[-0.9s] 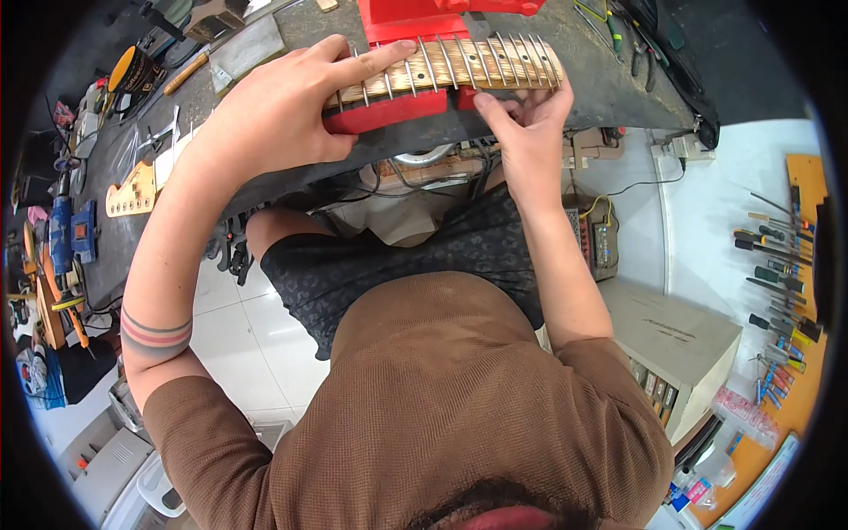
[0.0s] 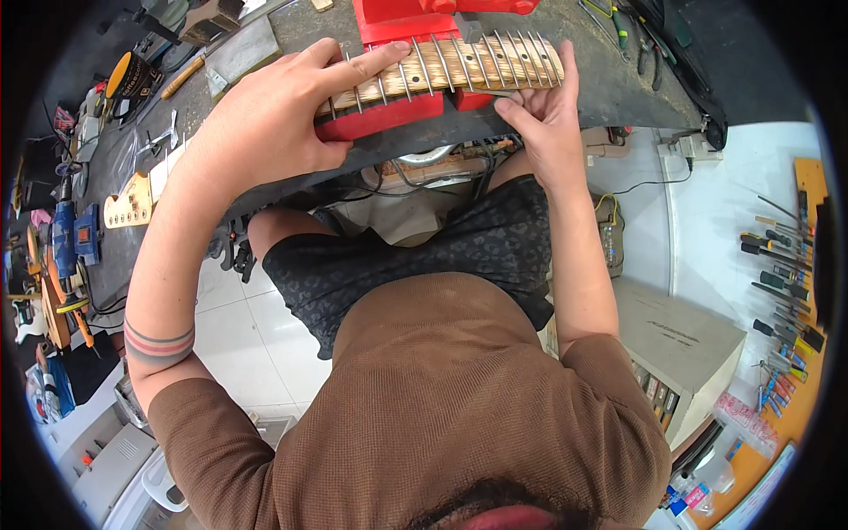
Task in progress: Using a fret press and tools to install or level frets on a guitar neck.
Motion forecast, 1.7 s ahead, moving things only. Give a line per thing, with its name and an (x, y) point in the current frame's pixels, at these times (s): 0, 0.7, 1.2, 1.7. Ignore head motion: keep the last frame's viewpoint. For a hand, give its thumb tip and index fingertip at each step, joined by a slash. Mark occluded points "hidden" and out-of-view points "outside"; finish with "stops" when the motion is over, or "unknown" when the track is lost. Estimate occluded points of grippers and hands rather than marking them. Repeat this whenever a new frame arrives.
wooden guitar neck: (375, 82) (371, 85) (362, 83) (349, 90)
right hand: (496, 99)/(566, 42) outside outside unknown

